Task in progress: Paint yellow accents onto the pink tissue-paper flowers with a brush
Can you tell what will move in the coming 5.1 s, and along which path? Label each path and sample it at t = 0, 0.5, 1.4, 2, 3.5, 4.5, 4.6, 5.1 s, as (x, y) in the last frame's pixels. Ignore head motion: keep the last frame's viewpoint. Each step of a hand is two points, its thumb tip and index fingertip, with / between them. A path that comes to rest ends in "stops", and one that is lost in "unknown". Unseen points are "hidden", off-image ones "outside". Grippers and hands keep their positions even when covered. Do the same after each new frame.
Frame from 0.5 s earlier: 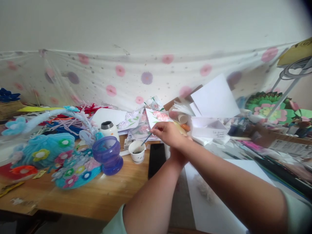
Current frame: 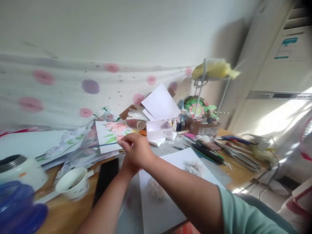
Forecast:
blue paintbrush: (118, 151) (144, 139) (141, 142) (143, 142) (172, 162) (171, 165) (172, 165) (168, 165)
white tissue: hidden hidden hidden (160, 134) (176, 140) (181, 158) stops
white box with handwriting: (159, 129) (159, 129) (159, 127) (141, 138) stops
left hand: (143, 140)/(141, 136) (159, 149)/(156, 152) (148, 146)/(149, 155) (147, 145)/(149, 154) (171, 166)/(166, 180) (169, 164)/(166, 177) (169, 164)/(165, 177) (167, 163)/(163, 175)
right hand: (118, 142)/(120, 139) (151, 158)/(150, 156) (166, 128)/(165, 126) (156, 136)/(155, 132) (182, 148)/(188, 146) (185, 155)/(184, 157) (185, 154)/(186, 155) (186, 153)/(188, 156)

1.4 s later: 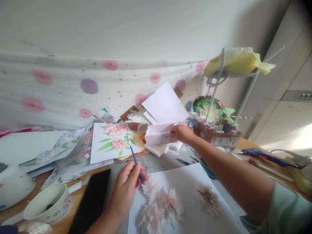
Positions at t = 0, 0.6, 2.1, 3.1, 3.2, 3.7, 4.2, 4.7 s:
blue paintbrush: (134, 156) (136, 156) (171, 190) (169, 196) (171, 196) (165, 195) (169, 186) (170, 189)
white tissue: hidden (161, 142) (177, 163) (185, 189) (185, 184) (185, 185) (198, 155) (191, 173)
white box with handwriting: (161, 134) (139, 147) stops
left hand: (141, 163)/(143, 174) (140, 162)/(142, 173) (169, 198)/(161, 219) (167, 196)/(160, 215) (166, 195)/(159, 216) (164, 192)/(157, 210) (164, 192)/(157, 208) (168, 194)/(158, 209)
right hand: (169, 135)/(169, 132) (157, 144)/(156, 139) (185, 181)/(196, 173) (190, 184)/(188, 188) (191, 182)/(192, 185) (192, 183)/(195, 186) (198, 155)/(199, 162) (189, 176)/(195, 178)

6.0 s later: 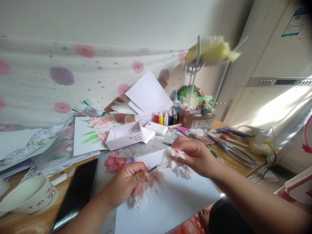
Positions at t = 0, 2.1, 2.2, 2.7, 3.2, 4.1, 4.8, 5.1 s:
blue paintbrush: (150, 170) (150, 159) (150, 160) (185, 147) (182, 146) (177, 143) (173, 171) (173, 171)
yellow paint bottle: (161, 119) (161, 119) (161, 119) (161, 119) (161, 119) (149, 153) (159, 187) (155, 185)
translucent bottle cap: (160, 114) (160, 114) (160, 114) (160, 114) (160, 114) (157, 144) (165, 172) (159, 171)
left hand: (148, 170)/(145, 183) (147, 162)/(142, 175) (148, 162)/(143, 179) (155, 178)/(141, 192) (147, 170)/(134, 182) (146, 164)/(141, 146) (167, 188)/(157, 178) (166, 188)/(160, 184)
right hand: (172, 156)/(174, 158) (177, 202)/(163, 182) (161, 183)/(143, 172) (171, 141)/(173, 148) (161, 111)/(161, 109) (155, 145)/(160, 142) (159, 184)/(156, 179) (158, 182)/(155, 177)

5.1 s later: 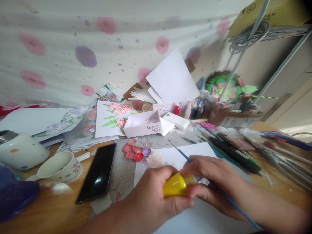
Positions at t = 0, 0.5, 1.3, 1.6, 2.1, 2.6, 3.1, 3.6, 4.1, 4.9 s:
blue paintbrush: (214, 186) (210, 173) (226, 139) (231, 143) (240, 153) (251, 163) (246, 175) (251, 187) (247, 186) (245, 187)
yellow paint bottle: (175, 186) (171, 178) (164, 163) (161, 156) (154, 149) (166, 168) stops
translucent bottle cap: (192, 180) (191, 177) (210, 149) (189, 113) (185, 113) (192, 113) stops
left hand: (196, 202)/(184, 189) (189, 193)/(178, 180) (177, 175)/(173, 165) (171, 163)/(167, 156) (161, 152)/(157, 147) (178, 180)/(176, 167) (179, 178)/(174, 166) (177, 179)/(175, 165) stops
right hand: (192, 197)/(184, 184) (190, 183)/(189, 182) (218, 155)/(204, 143) (188, 120)/(186, 117) (181, 111)/(179, 106) (237, 163)/(230, 162) (216, 176)/(220, 180) (221, 185)/(221, 187) (225, 184)/(219, 187) (227, 191)/(221, 196)

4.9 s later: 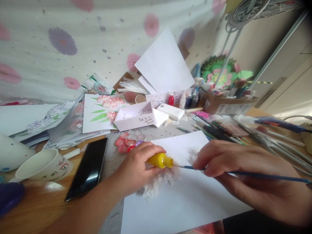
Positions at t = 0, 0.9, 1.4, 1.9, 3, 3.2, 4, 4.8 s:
blue paintbrush: (236, 173) (232, 159) (204, 140) (194, 143) (192, 143) (190, 145) (189, 144) (190, 139)
yellow paint bottle: (159, 160) (159, 160) (144, 143) (131, 148) (134, 150) (134, 150) (135, 151) (138, 154)
left hand: (168, 168)/(166, 155) (166, 168)/(165, 155) (152, 148)/(148, 139) (141, 153)/(136, 143) (143, 154)/(140, 145) (143, 154)/(141, 145) (143, 155)/(140, 146) (145, 159)/(143, 147)
right hand: (218, 178)/(210, 184) (206, 168)/(206, 165) (199, 142)/(201, 143) (188, 146)/(191, 145) (187, 146)/(189, 147) (185, 149)/(187, 148) (184, 147)/(187, 149) (185, 141)/(188, 143)

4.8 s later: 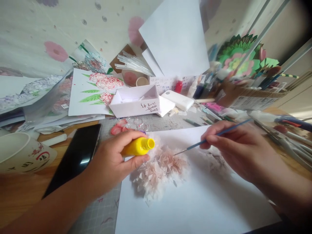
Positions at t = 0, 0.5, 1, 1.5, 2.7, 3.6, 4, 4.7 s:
blue paintbrush: (214, 136) (228, 158) (224, 150) (231, 152) (206, 146) (210, 142) (207, 142) (211, 141)
yellow paint bottle: (138, 147) (147, 158) (148, 158) (148, 157) (144, 153) stops
left hand: (147, 154)/(144, 140) (150, 164)/(153, 149) (150, 165)/(154, 150) (150, 165)/(153, 150) (148, 159)/(150, 146) stops
right hand: (206, 137)/(208, 140) (199, 162)/(201, 164) (199, 153)/(202, 156) (205, 154)/(207, 162) (192, 146)/(197, 154) (197, 145)/(201, 151) (196, 147)/(199, 151) (199, 143)/(203, 149)

